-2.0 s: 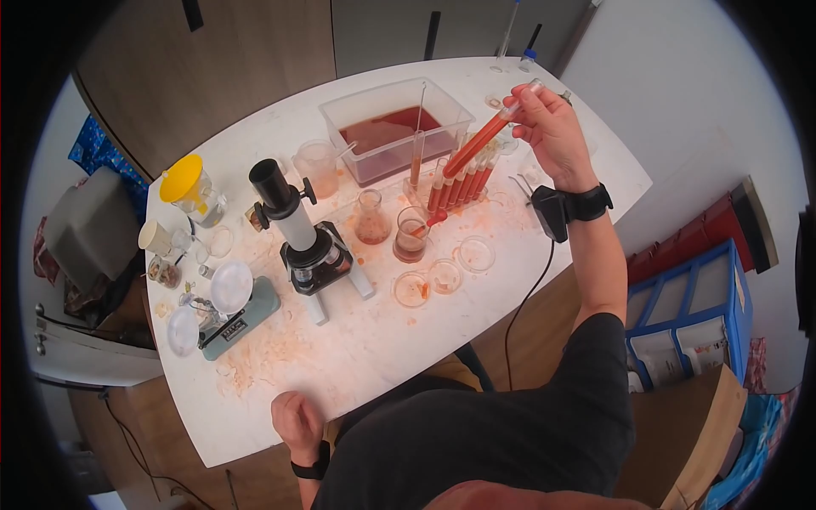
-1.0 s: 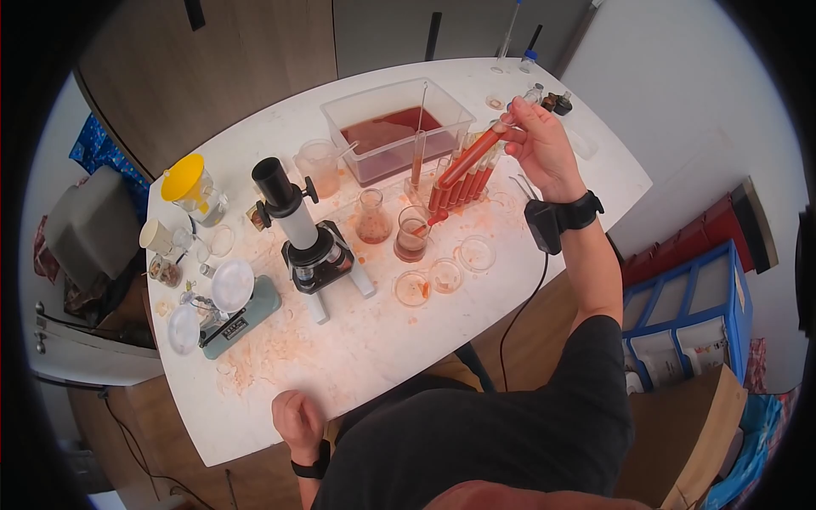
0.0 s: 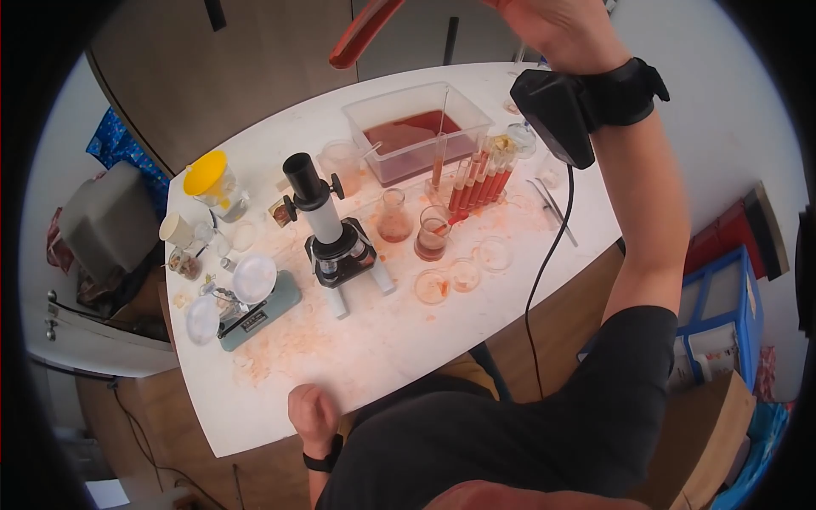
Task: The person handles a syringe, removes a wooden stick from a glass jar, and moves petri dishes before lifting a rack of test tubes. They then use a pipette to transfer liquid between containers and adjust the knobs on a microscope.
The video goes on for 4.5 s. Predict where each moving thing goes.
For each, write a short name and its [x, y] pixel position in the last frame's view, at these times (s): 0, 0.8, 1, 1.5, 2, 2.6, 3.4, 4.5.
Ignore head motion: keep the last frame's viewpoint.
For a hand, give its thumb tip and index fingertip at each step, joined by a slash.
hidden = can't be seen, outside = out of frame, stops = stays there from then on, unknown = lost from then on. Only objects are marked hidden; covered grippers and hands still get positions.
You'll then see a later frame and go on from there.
glass test tube: [366, 25] [186, 110] [200, 130] [399, 166] [502, 125] [545, 110] [531, 143] [531, 148]

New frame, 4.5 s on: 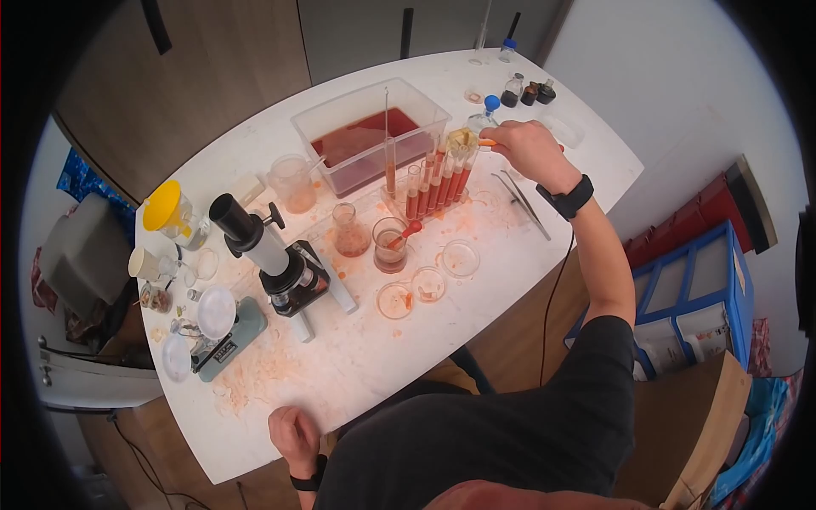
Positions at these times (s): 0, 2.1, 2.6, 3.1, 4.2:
right hand: [494, 147]/[484, 136] [486, 155]/[483, 139] [487, 157]/[481, 141] [485, 157]/[479, 142] [476, 160]/[470, 146]

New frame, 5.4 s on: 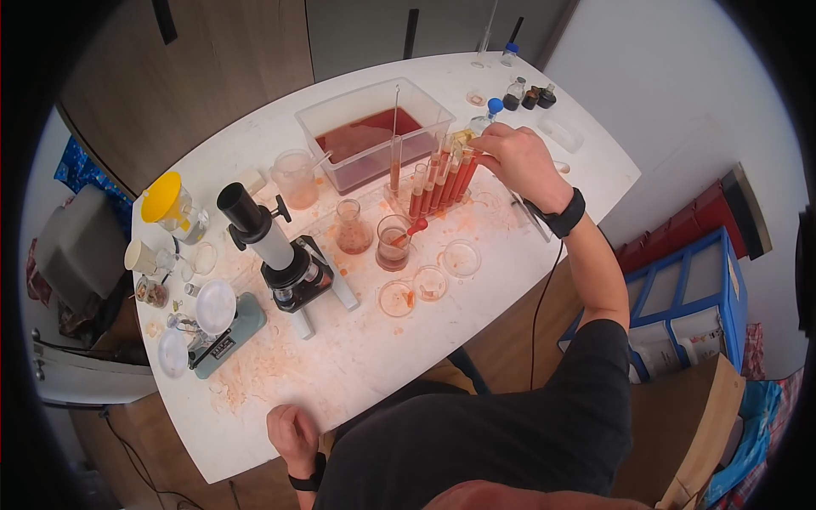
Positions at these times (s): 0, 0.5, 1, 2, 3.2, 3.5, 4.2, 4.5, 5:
glass test tube: [558, 166] [558, 156] [551, 144] [512, 198] [387, 354] [367, 305] [376, 271] [391, 274] [399, 285]
glass dropper with red bulb: [409, 232] [409, 232] [409, 232] [409, 232] [409, 232] [409, 232] [438, 205] [469, 206] [436, 252]
left hand: [295, 412]/[294, 409] [296, 412]/[294, 409] [296, 411]/[295, 408] [296, 413]/[294, 409] [386, 362]/[385, 339] [368, 330]/[370, 314] [375, 288]/[377, 274] [385, 294]/[382, 277] [397, 306]/[395, 291]
right hand: [481, 159]/[475, 147] [480, 157]/[476, 148] [482, 155]/[474, 146] [530, 140]/[518, 128] [401, 362]/[394, 337] [431, 241]/[429, 213] [463, 191]/[463, 180] [508, 182]/[497, 171] [466, 228]/[462, 219]

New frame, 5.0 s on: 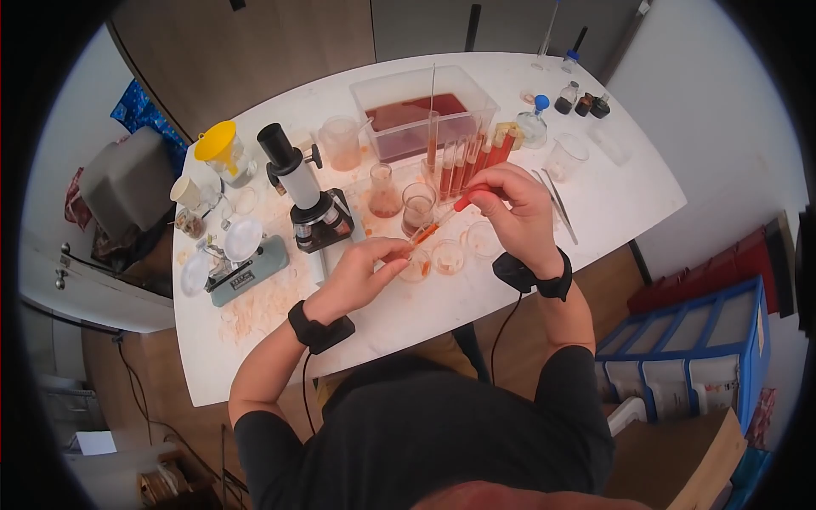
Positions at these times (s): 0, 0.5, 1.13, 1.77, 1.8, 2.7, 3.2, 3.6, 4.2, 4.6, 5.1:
glass test tube: [411, 245] [410, 244] [395, 233] [393, 202] [391, 191] [404, 194] [423, 215] [468, 247] [461, 223] [456, 212] [446, 210]
glass dropper with red bulb: [446, 215] [444, 214] [501, 220] [501, 231] [501, 232] [522, 242] [534, 248] [559, 244] [563, 249] [559, 249] [553, 250]
left hand: [405, 264]/[406, 251] [397, 264]/[405, 252] [398, 229]/[403, 225] [389, 198]/[396, 187] [391, 196]/[398, 184] [395, 194]/[413, 181] [414, 208]/[430, 198] [454, 228]/[469, 226] [433, 208]/[452, 210] [428, 203]/[451, 202] [422, 200]/[445, 202]
right hand: [473, 193]/[472, 184] [471, 191]/[471, 178] [537, 212]/[523, 209] unknown

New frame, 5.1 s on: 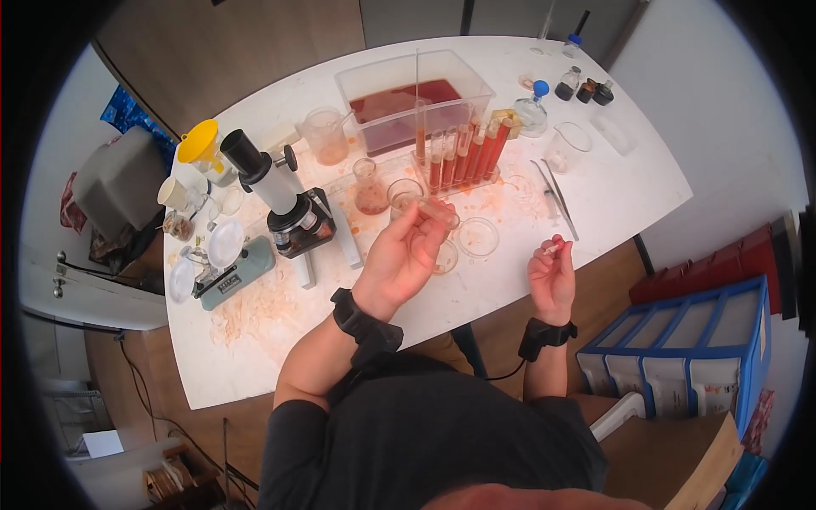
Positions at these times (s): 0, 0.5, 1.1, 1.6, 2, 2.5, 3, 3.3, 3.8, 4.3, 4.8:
glass test tube: [433, 210] [403, 218] [365, 214] [363, 212] [363, 214] [376, 226] [407, 256] [403, 267] [415, 300] [519, 215] [527, 114]
glass dropper with red bulb: [552, 249] [515, 241] [462, 193] [420, 197] [414, 210] stops
left hand: [407, 201]/[432, 203] [397, 207]/[412, 204] [365, 206]/[389, 198] [367, 205]/[384, 203] [366, 206]/[385, 203] [375, 207]/[396, 207] [402, 247]/[411, 244] [405, 272]/[407, 259] [420, 318]/[420, 295] [295, 333]/[288, 315] [286, 358]/[279, 346]
right hand: [569, 242]/[558, 238] [549, 237]/[537, 233] [486, 197]/[491, 184] [430, 203]/[432, 174] [476, 246]/[475, 227] [487, 248]/[482, 243] [484, 250]/[480, 247] [484, 253]/[479, 248] [419, 310]/[415, 289] [543, 218]/[543, 201] [542, 109]/[542, 104]

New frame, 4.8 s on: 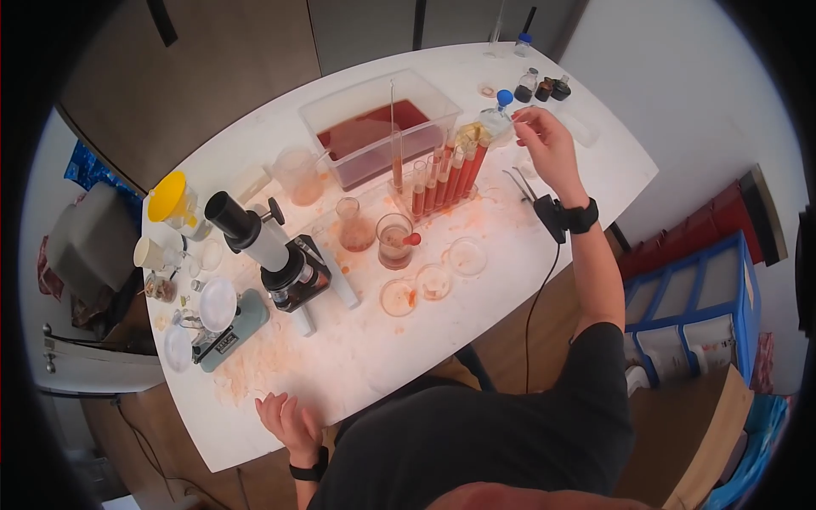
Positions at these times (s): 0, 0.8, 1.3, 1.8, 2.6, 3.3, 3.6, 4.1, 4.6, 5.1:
glass test tube: [502, 131] [462, 140] [453, 137] [464, 141] [462, 143] [458, 141] [467, 143] [477, 149] [474, 144] [463, 144]
right hand: [516, 125]/[516, 119] [461, 127]/[459, 122] [446, 125]/[456, 120] [466, 131]/[470, 125] [465, 131]/[466, 123] [460, 129]/[461, 122] [469, 130]/[468, 123] [475, 138]/[475, 133] [473, 141]/[470, 134] [471, 129]/[464, 122]

